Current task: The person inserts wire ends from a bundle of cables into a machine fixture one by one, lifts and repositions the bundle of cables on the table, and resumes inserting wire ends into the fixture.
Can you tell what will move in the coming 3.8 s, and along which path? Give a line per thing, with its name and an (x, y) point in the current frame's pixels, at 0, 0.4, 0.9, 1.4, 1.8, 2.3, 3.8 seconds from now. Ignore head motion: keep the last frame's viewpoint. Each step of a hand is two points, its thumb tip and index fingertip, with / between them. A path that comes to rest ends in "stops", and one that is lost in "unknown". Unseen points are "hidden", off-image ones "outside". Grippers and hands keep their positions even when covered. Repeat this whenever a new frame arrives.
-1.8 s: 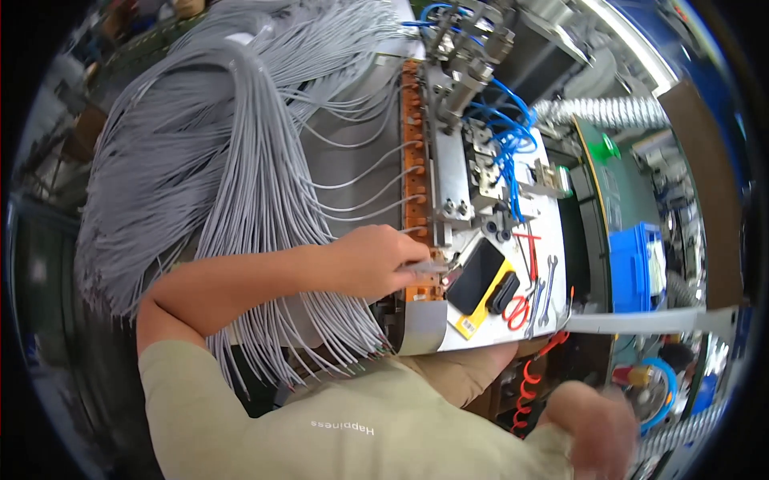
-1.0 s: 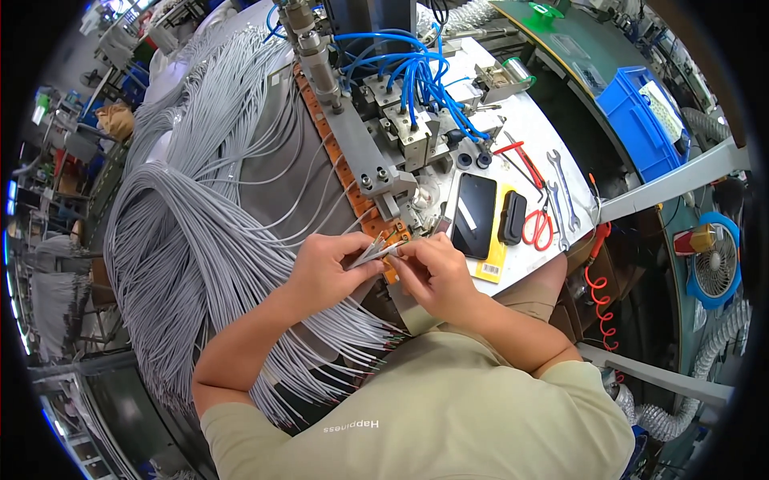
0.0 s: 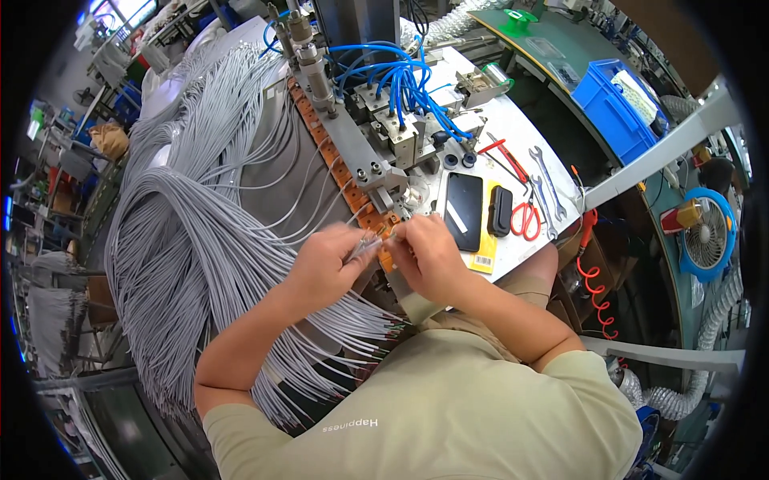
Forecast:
handful of gray cables: (361, 250) (370, 255) (372, 254) (364, 246) (366, 242) (369, 249) (379, 249)
gray cable: (375, 240) (382, 230) (387, 228) (382, 229) hidden hidden hidden
left hand: (374, 252)/(379, 246) (379, 269)/(385, 252) (372, 263)/(375, 242) (374, 249)/(371, 234) (375, 248)/(377, 239) (378, 255)/(380, 244) (382, 258)/(390, 241)
right hand: (391, 247)/(397, 238) (406, 210)/(414, 217) (404, 209)/(413, 219) (422, 211)/(427, 216) (412, 254)/(419, 247) (397, 251)/(398, 243) (406, 214)/(410, 220)

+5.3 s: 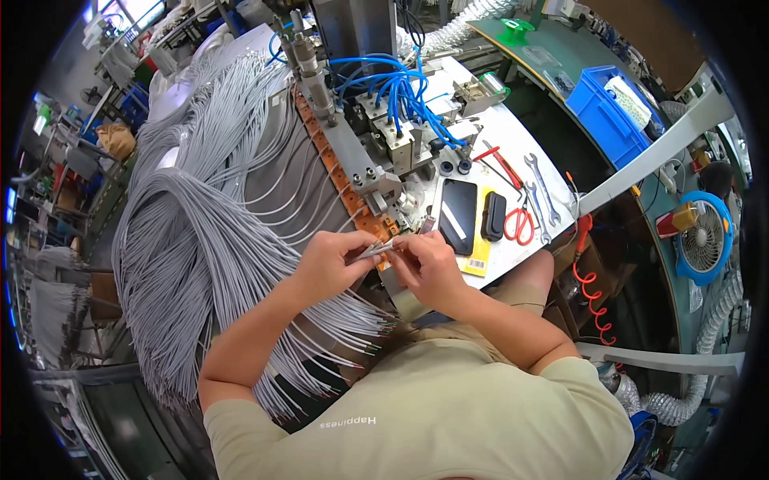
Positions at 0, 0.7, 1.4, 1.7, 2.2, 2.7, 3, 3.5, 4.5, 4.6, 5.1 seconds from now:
gray cable: hidden hidden (384, 229) (351, 220) (351, 220) (351, 220) (351, 220) (351, 220) hidden hidden hidden
gray cable: hidden hidden hidden hidden hidden hidden hidden (372, 236) (355, 216) stops
right hand: (391, 254)/(395, 248) (391, 262)/(392, 251) (399, 226)/(406, 227) (405, 219)/(408, 226) (389, 251)/(391, 242) (391, 249)/(391, 241) (386, 252)/(390, 241) (396, 222)/(406, 228) (384, 254)/(390, 246) stops

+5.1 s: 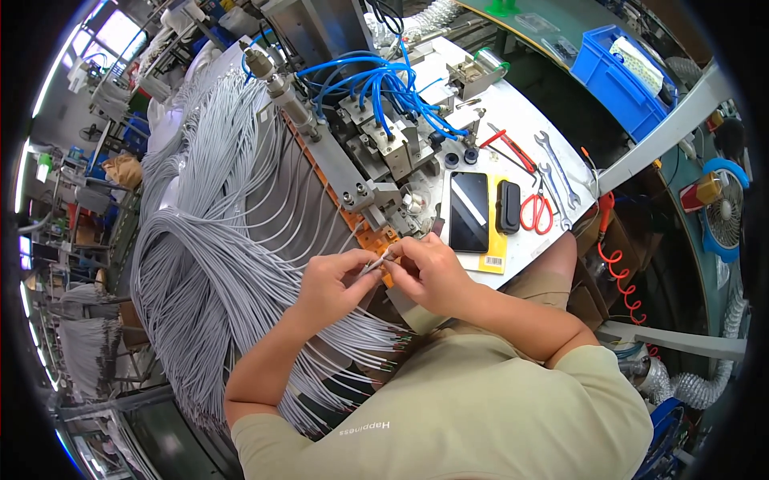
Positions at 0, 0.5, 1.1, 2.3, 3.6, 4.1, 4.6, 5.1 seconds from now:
handful of gray cables: (373, 264) (368, 258) (376, 264) (363, 255) (376, 255) (372, 266) (381, 279) (370, 257)
gray cable: hidden hidden (388, 243) (332, 229) (332, 229) (332, 229) (332, 229) hidden
left hand: (375, 271)/(376, 262) (370, 264)/(373, 249) (377, 271)/(381, 255) (374, 260)/(376, 248) (379, 267)/(381, 257) (379, 276)/(384, 270) (382, 291)/(389, 286) (372, 267)/(374, 259)
right hand: (389, 269)/(391, 262) (390, 254)/(397, 250) (404, 225)/(410, 233) (404, 272)/(408, 264) (394, 265)/(398, 258) (392, 271)/(397, 264) (403, 228)/(412, 230) (415, 230)/(418, 232)

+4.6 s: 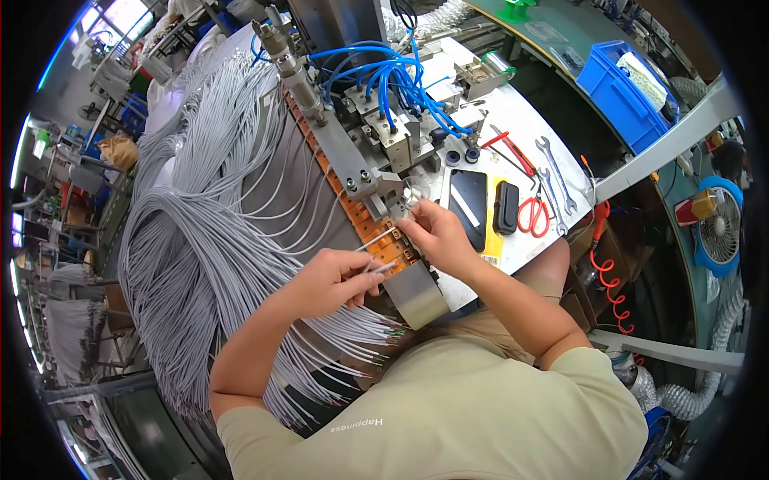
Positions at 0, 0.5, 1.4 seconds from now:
handful of gray cables: (376, 270) (366, 248) (371, 258)
left hand: (376, 283)/(384, 278) (368, 257)/(370, 250) (371, 268)/(377, 261)
right hand: (400, 221)/(409, 224) (412, 223)/(415, 226) (390, 263)/(393, 255)

